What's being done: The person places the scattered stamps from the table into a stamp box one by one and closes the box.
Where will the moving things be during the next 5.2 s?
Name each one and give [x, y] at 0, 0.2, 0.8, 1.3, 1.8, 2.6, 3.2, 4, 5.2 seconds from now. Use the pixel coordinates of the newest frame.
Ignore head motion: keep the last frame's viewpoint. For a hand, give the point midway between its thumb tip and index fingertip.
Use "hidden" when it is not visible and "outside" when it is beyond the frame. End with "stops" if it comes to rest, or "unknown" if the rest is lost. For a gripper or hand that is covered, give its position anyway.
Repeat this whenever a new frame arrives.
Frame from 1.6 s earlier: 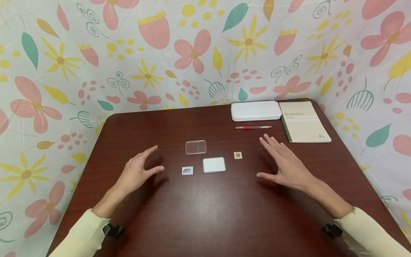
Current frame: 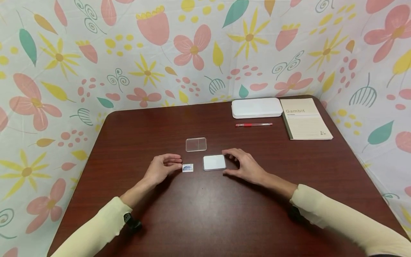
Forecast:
white stamp with blue picture: [187, 168] [187, 168] [188, 168] [188, 168] [188, 168] [188, 167] [189, 168] [190, 167] [199, 158]
left hand: [188, 162] [189, 163] [192, 164] [192, 165] [192, 165] [193, 166] [193, 168] [193, 164] [205, 154]

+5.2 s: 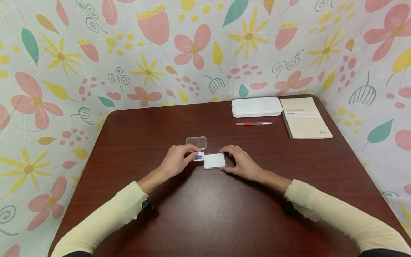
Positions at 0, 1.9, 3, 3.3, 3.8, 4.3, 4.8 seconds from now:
white stamp with blue picture: [199, 156] [212, 160] stops
left hand: [205, 153] [216, 156] unknown

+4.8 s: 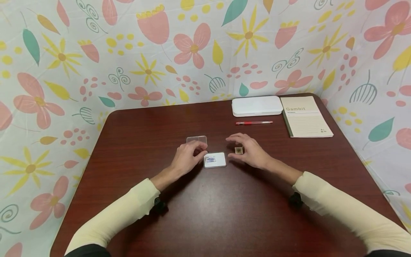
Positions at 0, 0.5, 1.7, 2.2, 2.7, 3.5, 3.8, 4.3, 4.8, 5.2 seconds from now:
small tan stamp: [239, 151] [239, 151] [238, 150] [238, 151] [239, 152] [239, 150] [239, 148] [236, 147] [231, 150] [226, 152]
left hand: [214, 150] [213, 153] [214, 159] stops
right hand: [234, 148] [244, 145] [247, 150] [247, 151] [247, 151] [246, 149] [247, 149] [243, 147] [238, 149] [233, 151]

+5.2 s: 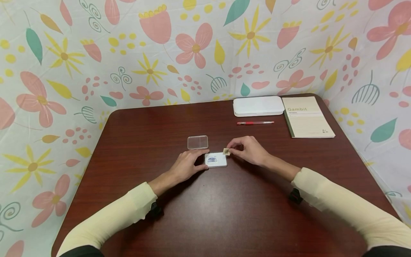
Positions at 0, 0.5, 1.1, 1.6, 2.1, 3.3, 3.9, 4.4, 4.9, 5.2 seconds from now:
left hand: [215, 159] [215, 159] [215, 159] [215, 159] [216, 159] [216, 159] [216, 159] [215, 159] [213, 156] [206, 151]
right hand: [235, 151] [232, 155] [231, 156] [230, 155] [230, 155] [229, 156] [229, 155] [230, 150] [226, 140] [220, 140]

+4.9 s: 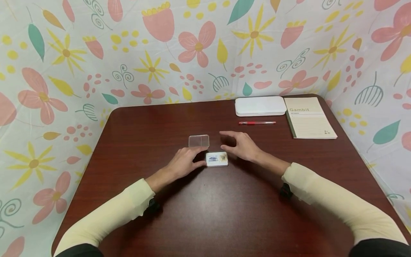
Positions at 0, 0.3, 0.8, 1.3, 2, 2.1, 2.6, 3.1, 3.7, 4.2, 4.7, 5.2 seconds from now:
clear plastic box lid: [199, 141] [199, 141] [199, 141] [199, 141] [201, 143] [201, 143] [200, 143] [202, 139] [210, 142] [216, 149] [217, 155] [217, 158]
left hand: [214, 155] [208, 151] [200, 140] [201, 142] [201, 142] [201, 142] [201, 142] [202, 140] [211, 142] [216, 149] [218, 155] [217, 158]
right hand: [228, 140] [221, 139] [214, 140] [213, 141] [213, 141] [213, 141] [213, 141] [215, 139] [224, 142] [229, 148] [231, 154] [229, 157]

